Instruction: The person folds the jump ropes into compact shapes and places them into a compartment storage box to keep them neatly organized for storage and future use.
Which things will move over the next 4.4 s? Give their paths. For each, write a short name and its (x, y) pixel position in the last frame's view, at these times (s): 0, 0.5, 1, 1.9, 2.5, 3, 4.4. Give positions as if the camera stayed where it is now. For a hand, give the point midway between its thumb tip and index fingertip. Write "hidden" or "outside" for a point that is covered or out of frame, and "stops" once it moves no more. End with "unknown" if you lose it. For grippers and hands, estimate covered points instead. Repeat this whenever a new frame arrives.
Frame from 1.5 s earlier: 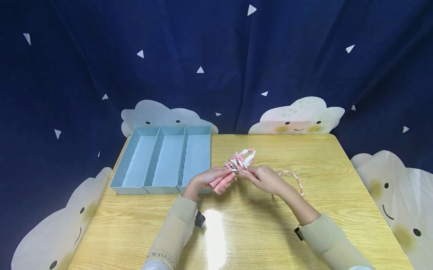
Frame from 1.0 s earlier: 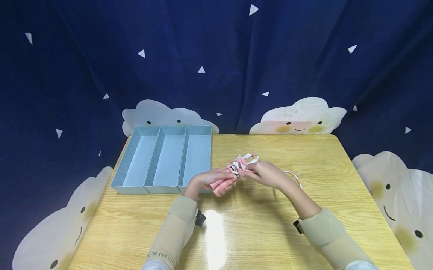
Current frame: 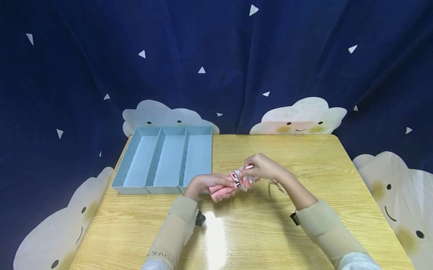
pink and white beaded jump rope: (237, 181) (239, 185) (240, 188) (241, 190) (240, 190) stops
left hand: (235, 190) (236, 193) (237, 196) (237, 199) (235, 200) stops

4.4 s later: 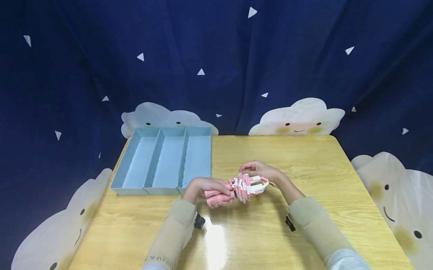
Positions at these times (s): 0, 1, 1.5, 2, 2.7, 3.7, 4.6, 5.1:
pink and white beaded jump rope: (237, 188) (238, 186) (237, 182) (235, 178) (234, 175) (228, 169) stops
left hand: (232, 198) (233, 196) (233, 193) (233, 189) (231, 185) (227, 180) stops

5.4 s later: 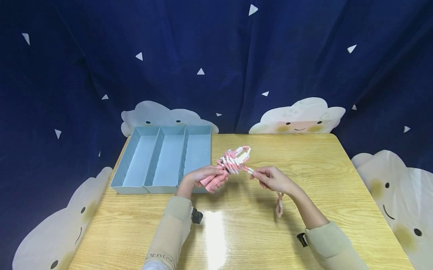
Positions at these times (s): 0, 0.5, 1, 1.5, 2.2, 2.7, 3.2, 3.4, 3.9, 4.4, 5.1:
pink and white beaded jump rope: (228, 166) (229, 169) (230, 172) (230, 176) (233, 183) (233, 186) (234, 188) (234, 189) (234, 189) (235, 189) (235, 186)
left hand: (227, 177) (227, 179) (227, 181) (228, 186) (229, 191) (229, 194) stops
right hand: (254, 177) (253, 176) (251, 174) (252, 174) (250, 174) (250, 175) (248, 177) (248, 177) (248, 174) (246, 172) (246, 170)

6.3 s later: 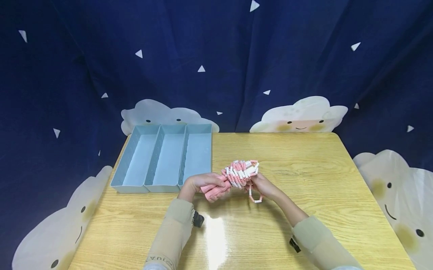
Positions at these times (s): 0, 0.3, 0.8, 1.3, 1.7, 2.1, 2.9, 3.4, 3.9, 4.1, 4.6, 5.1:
right hand: (247, 176) (247, 177) (248, 178) (252, 181) (248, 179) (248, 178) (251, 179) (254, 182) (258, 183) (260, 185) (261, 182) (261, 181)

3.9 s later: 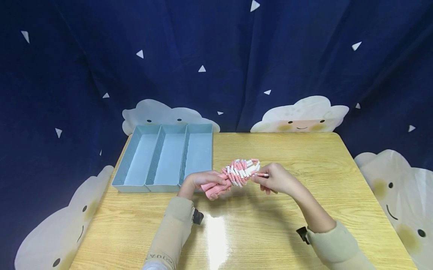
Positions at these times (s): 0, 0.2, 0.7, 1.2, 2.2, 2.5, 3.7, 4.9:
pink and white beaded jump rope: (233, 176) (233, 176) (233, 176) (233, 174) (235, 183) stops
left hand: (229, 187) (229, 187) (228, 187) (229, 184) (230, 193) stops
right hand: (258, 183) (261, 185) (261, 181) (261, 181) (259, 179) (257, 177) (250, 170) (250, 166)

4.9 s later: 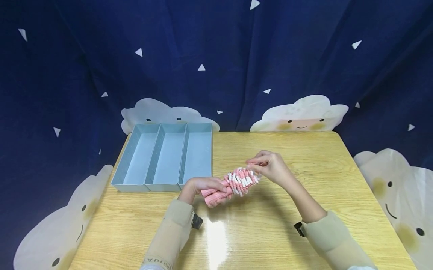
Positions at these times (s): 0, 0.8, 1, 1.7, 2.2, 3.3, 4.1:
pink and white beaded jump rope: (235, 184) (233, 177) stops
right hand: (250, 165) (252, 160) (252, 160) (253, 161) (256, 162) (250, 161) (255, 156)

